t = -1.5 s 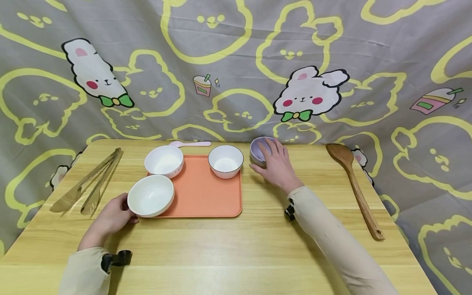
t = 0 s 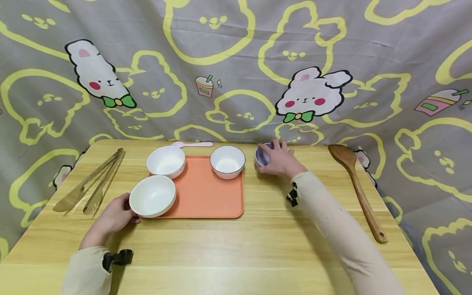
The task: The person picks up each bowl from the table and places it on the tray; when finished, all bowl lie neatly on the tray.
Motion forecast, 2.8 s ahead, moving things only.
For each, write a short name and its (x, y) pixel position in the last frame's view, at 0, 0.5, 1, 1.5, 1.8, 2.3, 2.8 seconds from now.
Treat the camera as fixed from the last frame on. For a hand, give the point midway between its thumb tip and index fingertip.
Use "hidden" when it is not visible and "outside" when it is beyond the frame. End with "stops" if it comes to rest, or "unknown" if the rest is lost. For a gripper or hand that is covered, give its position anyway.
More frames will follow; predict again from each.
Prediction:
purple bowl: (271, 157) (272, 166) (268, 176) (262, 184) (253, 188) (239, 193) (226, 195)
right hand: (259, 157) (259, 167) (255, 179) (248, 188) (238, 193) (223, 198) (211, 202)

